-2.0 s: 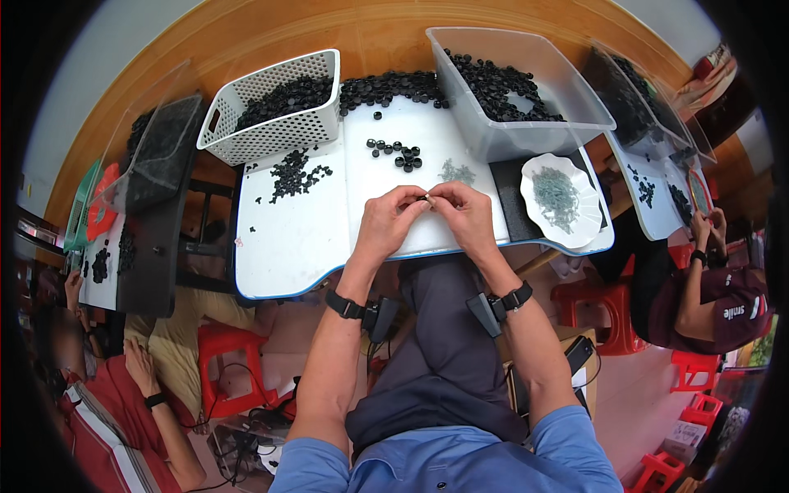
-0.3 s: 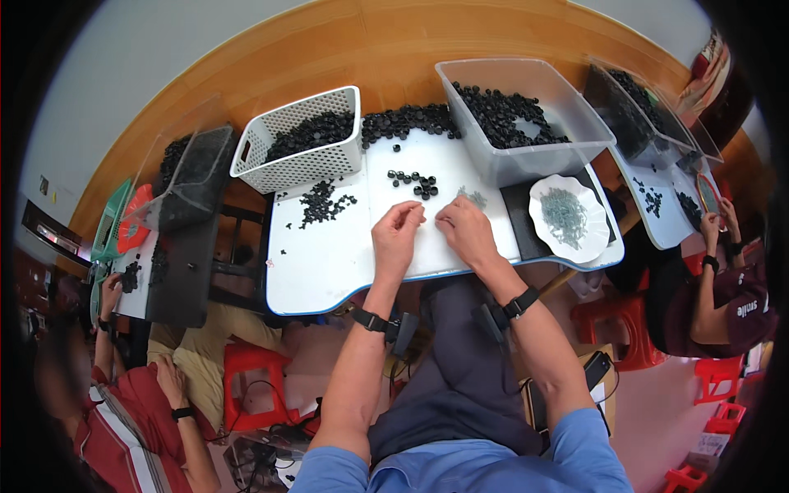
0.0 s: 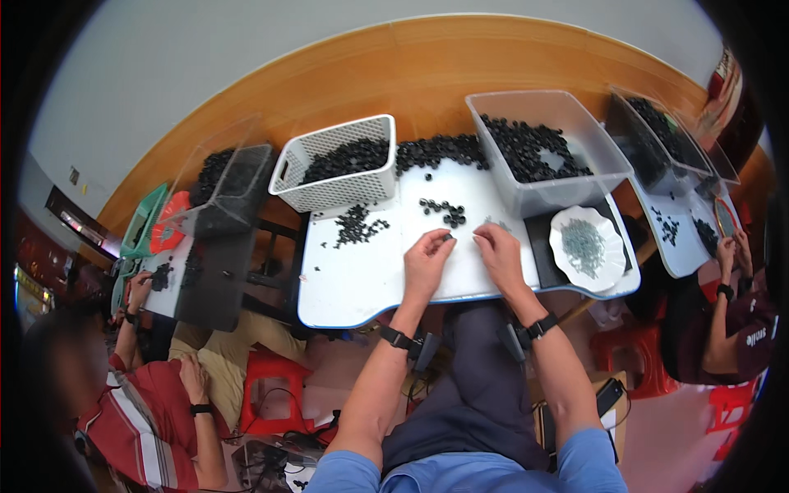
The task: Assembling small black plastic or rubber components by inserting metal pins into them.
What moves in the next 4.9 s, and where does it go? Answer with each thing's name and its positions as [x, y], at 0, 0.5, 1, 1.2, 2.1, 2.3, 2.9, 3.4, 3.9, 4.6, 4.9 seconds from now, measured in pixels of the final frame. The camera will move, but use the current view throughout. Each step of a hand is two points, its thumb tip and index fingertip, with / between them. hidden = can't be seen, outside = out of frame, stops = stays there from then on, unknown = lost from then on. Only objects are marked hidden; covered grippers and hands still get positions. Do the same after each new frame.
black round cap: [446, 219] [446, 219] [446, 219] [446, 219] [446, 219] [446, 219] [446, 219] [446, 219] [450, 220] [459, 242] [464, 248]
small black plastic insert: hidden hidden hidden [418, 221] [466, 250] [469, 249] [469, 246] [470, 249] [479, 241] [478, 241] [469, 246]
left hand: [454, 241]/[450, 232] [370, 163]/[362, 154] [428, 220]/[416, 212] [433, 223]/[424, 215] [467, 254]/[463, 244] [469, 253]/[465, 244] [468, 251]/[465, 242] [471, 254]/[469, 243] [451, 238]/[448, 222] [459, 250]/[453, 239] [465, 255]/[459, 243]

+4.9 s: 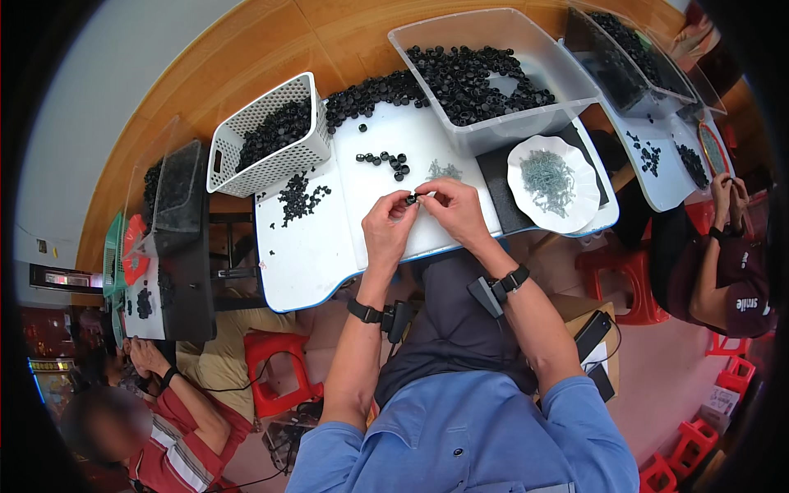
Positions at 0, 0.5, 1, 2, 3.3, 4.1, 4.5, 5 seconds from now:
black round cap: [411, 200] [411, 202] [412, 201] [411, 203] [411, 201] [413, 207] [412, 207] [391, 196]
left hand: [415, 205]/[406, 193] [415, 206]/[407, 192] [415, 207]/[408, 194] [417, 208]/[410, 198] [412, 204]/[409, 196] [418, 210]/[416, 201] [416, 211]/[414, 204] [395, 200]/[391, 190]
right hand: [422, 198]/[420, 190] [420, 202]/[419, 195] [423, 200]/[419, 195] [423, 202]/[420, 197] [421, 205]/[416, 198] [423, 203]/[423, 198] [449, 177]/[451, 176] [435, 190]/[436, 190]

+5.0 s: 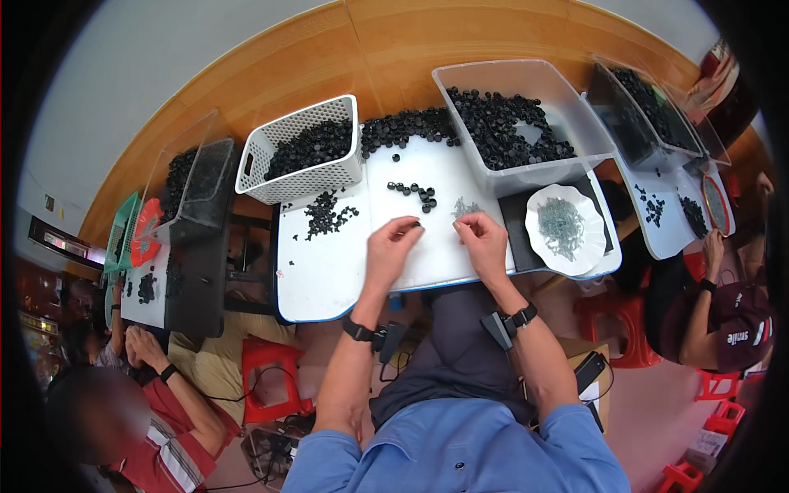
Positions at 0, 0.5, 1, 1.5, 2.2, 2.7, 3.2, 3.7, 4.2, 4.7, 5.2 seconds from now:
left hand: [419, 229]/[416, 219] [381, 174]/[389, 153] [409, 213]/[407, 200] [413, 195]/[416, 186] [431, 231]/[424, 222] [435, 238]/[429, 228] [440, 240]/[434, 230] stops
right hand: [457, 224]/[458, 225] [454, 224]/[455, 224] [453, 224]/[454, 224] [453, 224]/[454, 224] [475, 213]/[475, 211] [480, 229]/[482, 224] [477, 228]/[481, 225] [452, 236]/[451, 230] stops

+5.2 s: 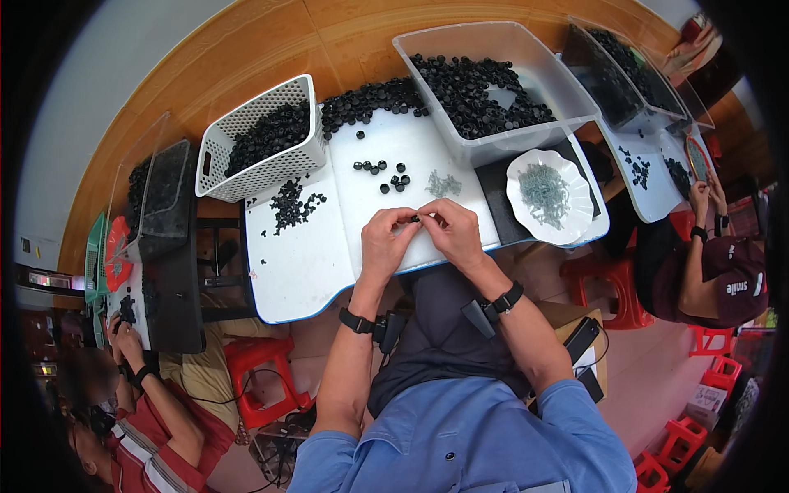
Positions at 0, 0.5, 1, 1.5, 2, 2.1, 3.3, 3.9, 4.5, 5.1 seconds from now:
black round cap: [385, 187] [385, 187] [385, 187] [385, 187] [390, 191] [394, 196] [416, 216] [418, 216] [418, 218] hidden
small black plastic insert: [414, 218] [414, 216] [416, 216] [421, 214] [428, 208] [429, 207] hidden hidden hidden hidden
left hand: [416, 224]/[413, 211] [417, 222]/[411, 210] [415, 224]/[412, 210] [418, 225]/[415, 209] [391, 198]/[384, 185] [399, 205]/[391, 192] [416, 224]/[411, 208] stops

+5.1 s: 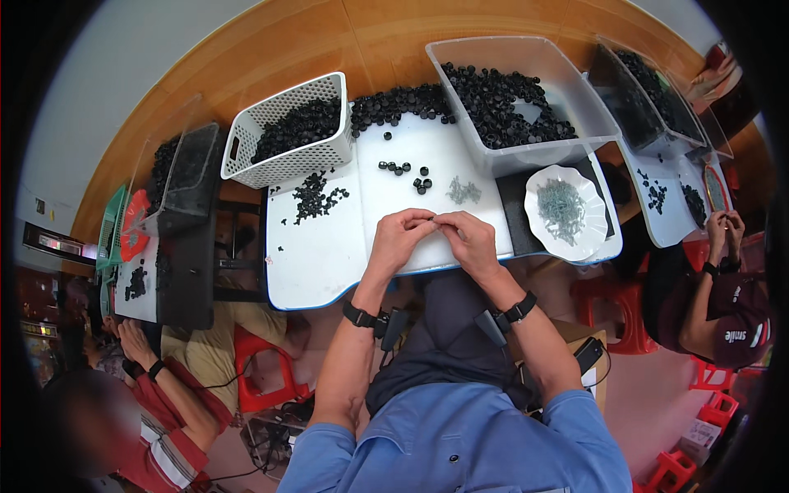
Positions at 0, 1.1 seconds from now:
left hand: [434, 224]/[432, 216] [330, 138]/[318, 118]

